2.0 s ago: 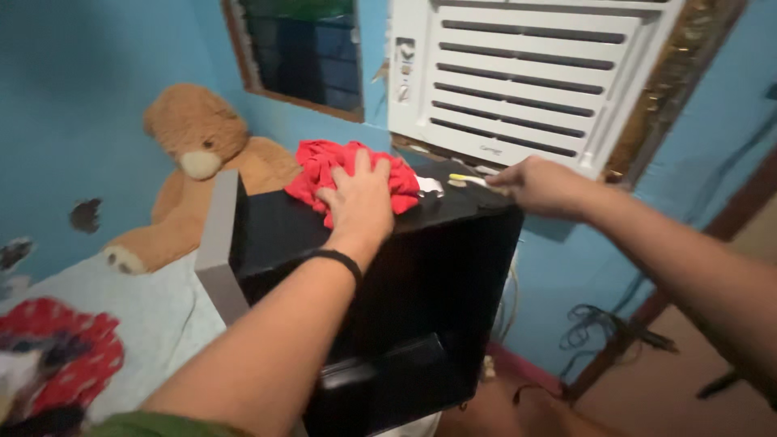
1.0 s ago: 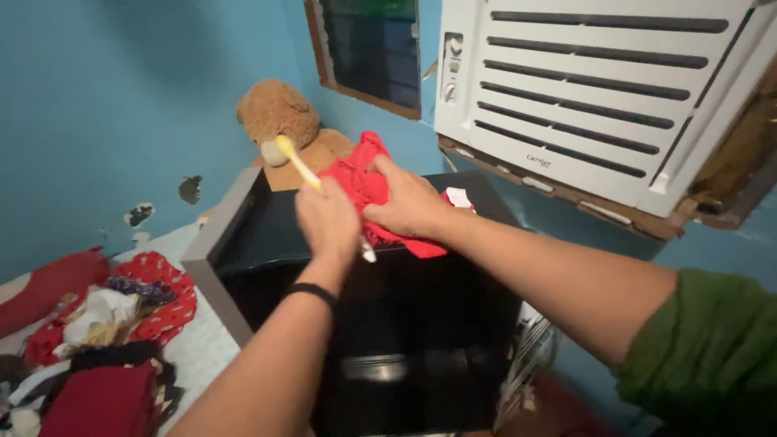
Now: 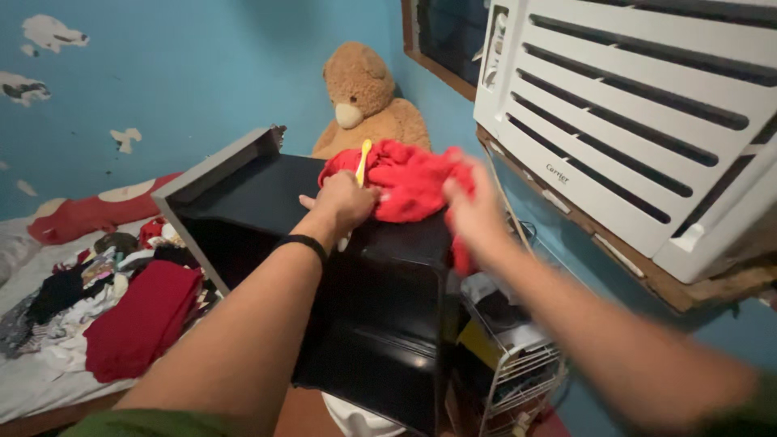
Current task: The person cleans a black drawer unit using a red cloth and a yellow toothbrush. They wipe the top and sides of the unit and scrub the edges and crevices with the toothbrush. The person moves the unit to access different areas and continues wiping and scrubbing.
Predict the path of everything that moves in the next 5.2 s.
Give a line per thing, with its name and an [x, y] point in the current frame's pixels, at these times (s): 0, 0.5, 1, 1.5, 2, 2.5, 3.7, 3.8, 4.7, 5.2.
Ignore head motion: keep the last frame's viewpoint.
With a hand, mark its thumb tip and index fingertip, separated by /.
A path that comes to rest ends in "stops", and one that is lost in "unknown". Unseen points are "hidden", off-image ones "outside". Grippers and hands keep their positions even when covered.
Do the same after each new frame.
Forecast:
black plastic drawer with gray front: [340, 285] [342, 287] [329, 285] [335, 274] [316, 269] [309, 265] [320, 270] [320, 267] [302, 274] [314, 283]
red cloth: [407, 185] [411, 193] [346, 186] [269, 154] [273, 177] [298, 161] [303, 159] [272, 162] [271, 180] [269, 183]
yellow and white toothbrush: [357, 192] [355, 182] [124, 169] [173, 168] [170, 171] [171, 172] [163, 175] [163, 171] [171, 171] [175, 169]
left hand: [379, 191]/[356, 194] [368, 184]/[360, 185] [169, 200]/[145, 192] [184, 194]/[183, 193] [177, 191]/[177, 192] [177, 198]/[178, 196] [181, 201]/[173, 197] [184, 200]/[171, 196] [195, 200]/[178, 195] [200, 199]/[181, 193]
right hand: [449, 184]/[452, 161] [389, 207]/[424, 157] [321, 216]/[329, 181] [252, 160]/[266, 158] [252, 179]/[280, 158] [249, 155]/[246, 133] [266, 165]/[267, 154] [240, 166]/[242, 157] [298, 199]/[299, 180] [257, 205]/[255, 192]

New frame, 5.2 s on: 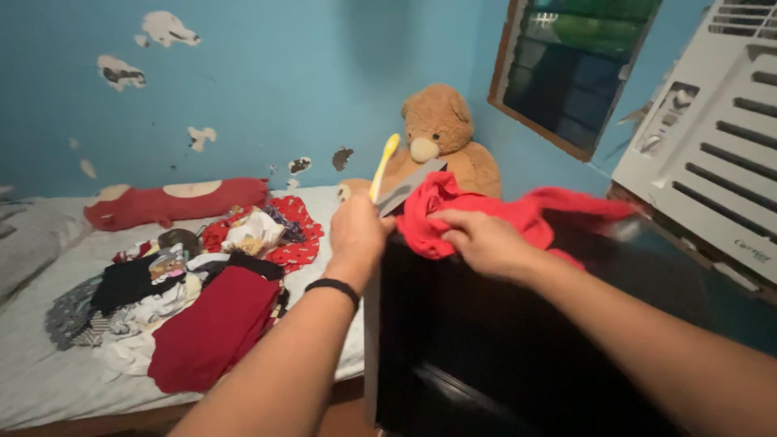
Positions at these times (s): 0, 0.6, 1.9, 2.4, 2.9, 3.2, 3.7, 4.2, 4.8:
black plastic drawer with gray front: [510, 328] [512, 342] [551, 350] [545, 351] [545, 348] [543, 339] [519, 330] stops
red cloth: [486, 218] [481, 218] [561, 237] [554, 236] [561, 232] [575, 224] [558, 213] [557, 207] [555, 206]
yellow and white toothbrush: [375, 189] [558, 206] [725, 224] [729, 319] [755, 326] outside outside outside outside
left hand: [392, 222]/[373, 213] [543, 235]/[529, 204] [599, 279]/[554, 241] [596, 280]/[553, 240] [612, 269]/[553, 233] [616, 296]/[561, 226] [546, 241]/[569, 221] [546, 233]/[565, 214] [539, 236]/[561, 216]
right hand: [454, 238]/[444, 224] [543, 187]/[522, 206] [723, 226]/[705, 240] [721, 327]/[729, 330] [735, 325]/[745, 332] [763, 367]/[763, 365] [746, 362]/[755, 368] [723, 370]/[734, 372] [723, 374]/[731, 377]

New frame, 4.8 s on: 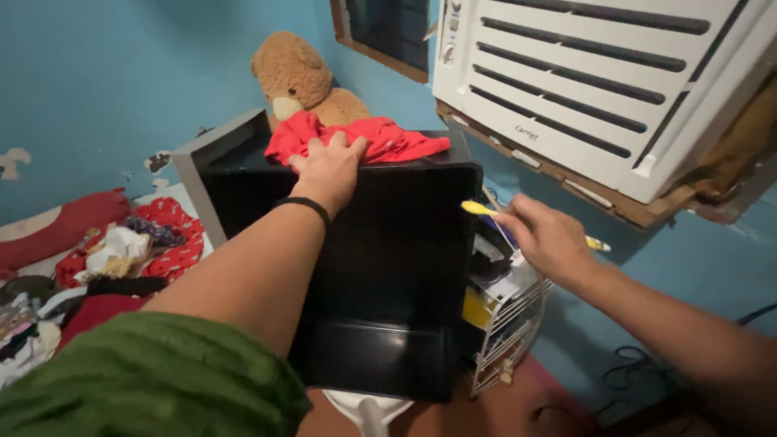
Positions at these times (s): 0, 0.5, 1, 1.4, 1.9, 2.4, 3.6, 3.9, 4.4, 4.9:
black plastic drawer with gray front: [358, 261] [359, 259] [366, 255] [365, 253] [358, 264] [338, 266] [316, 271] [325, 277] [316, 244] [316, 244]
red cloth: [352, 140] [353, 139] [359, 139] [355, 140] [343, 149] [322, 156] [471, 180] [359, 103] [229, 148] [229, 148]
yellow and white toothbrush: [534, 226] [526, 240] [524, 265] [519, 222] [446, 89] [305, 171] [235, 201] [265, 155] [301, 76] outside
left hand: [347, 171]/[361, 147] [348, 167]/[362, 146] [349, 169]/[363, 145] [347, 167]/[360, 145] [383, 148]/[352, 135] [300, 124]/[296, 123] [320, 212]/[276, 178] [297, 139]/[290, 151] [288, 10]/[310, 52] outside
right hand: [499, 239]/[508, 239] [498, 244]/[506, 244] [492, 263]/[500, 265] [490, 230]/[496, 229] [438, 103]/[441, 104] [313, 148]/[325, 157] [488, 167]/[501, 165] [389, 116]/[413, 98] [313, 108]/[313, 108] outside

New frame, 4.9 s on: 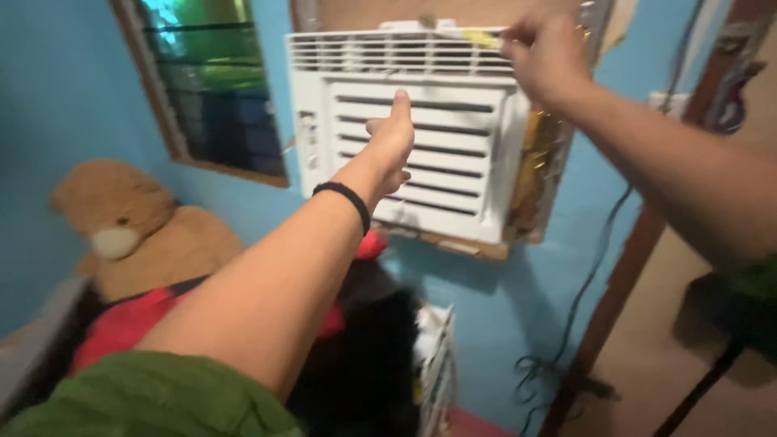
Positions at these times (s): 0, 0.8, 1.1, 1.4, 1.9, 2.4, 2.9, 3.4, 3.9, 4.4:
black plastic drawer with gray front: [267, 376] [267, 376] [267, 376] [267, 376] outside [264, 422] [279, 390] [240, 370] [135, 358] [199, 397]
red cloth: [152, 322] [152, 322] [152, 322] [253, 308] [270, 295] [374, 227] [419, 327] [362, 296] [103, 192] [154, 237]
yellow and white toothbrush: [486, 40] [519, 22] hidden hidden hidden hidden hidden hidden hidden hidden
left hand: [400, 89]/[376, 124] [336, 98]/[325, 118] [228, 177]/[224, 168] [223, 237]/[201, 228] [249, 352]/[272, 290] [226, 333]/[271, 275] [227, 312]/[275, 269] [179, 289]/[224, 247] [80, 202]/[102, 169] [103, 245]/[117, 207]
right hand: [506, 52]/[510, 42] [407, 70]/[403, 62] [257, 234]/[266, 208] [258, 298]/[273, 283] [332, 300]/[346, 264] [404, 229]/[415, 202] [431, 294]/[447, 285] [371, 288]/[389, 286] [225, 220]/[244, 198] [254, 271]/[256, 252]

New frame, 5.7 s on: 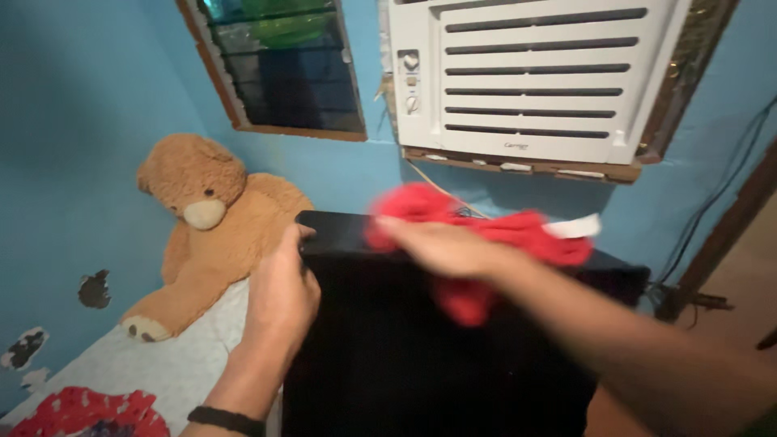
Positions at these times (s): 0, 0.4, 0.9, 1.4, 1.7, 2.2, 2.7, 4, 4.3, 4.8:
black plastic drawer with gray front: [449, 346] [433, 346] [452, 349] [432, 354] [422, 349] [433, 321] [483, 275] [469, 322] [456, 324] [437, 328]
red cloth: [474, 240] [534, 249] [357, 248] [657, 270] [586, 327] [608, 231] [544, 123] [595, 195] [589, 195] [525, 205]
left hand: [300, 268]/[309, 235] [265, 293]/[283, 254] [278, 322]/[298, 280] [252, 328]/[271, 291] [237, 344]/[255, 311] [208, 375]/[221, 345] [402, 226]/[372, 170] [320, 260]/[322, 209] [312, 269]/[312, 215] [317, 280]/[320, 232]
right hand: [404, 226]/[408, 236] [522, 259]/[521, 262] [370, 269]/[381, 264] [623, 262]/[626, 251] [566, 261]/[574, 258] [537, 158]/[555, 154] [443, 133]/[456, 106] [565, 151]/[579, 168] [568, 147]/[584, 140] [418, 212]/[436, 200]

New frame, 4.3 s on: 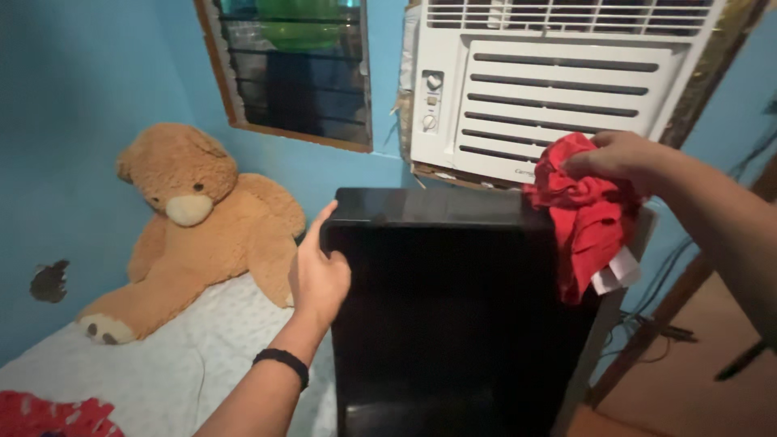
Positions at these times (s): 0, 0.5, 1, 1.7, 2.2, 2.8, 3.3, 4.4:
black plastic drawer with gray front: [467, 322] [449, 324] [442, 324] [458, 339] [434, 332] [439, 302] [443, 304] [408, 324]
red cloth: [586, 212] [540, 214] [555, 230] [538, 227] [581, 222] [390, 374] [369, 351] [500, 245]
left hand: [328, 259]/[333, 205] [333, 270]/[340, 222] [323, 285]/[329, 225] [328, 288]/[342, 233] [364, 283]/[363, 230] [391, 262]/[362, 227] [344, 279]/[366, 227] [353, 295]/[382, 240]
right hand: [573, 167]/[584, 163] [439, 211]/[453, 203] [457, 225]/[476, 198] [509, 219]/[525, 204] [634, 240]/[668, 246] [378, 311]/[366, 316] [357, 292]/[335, 300] [449, 182]/[471, 178]

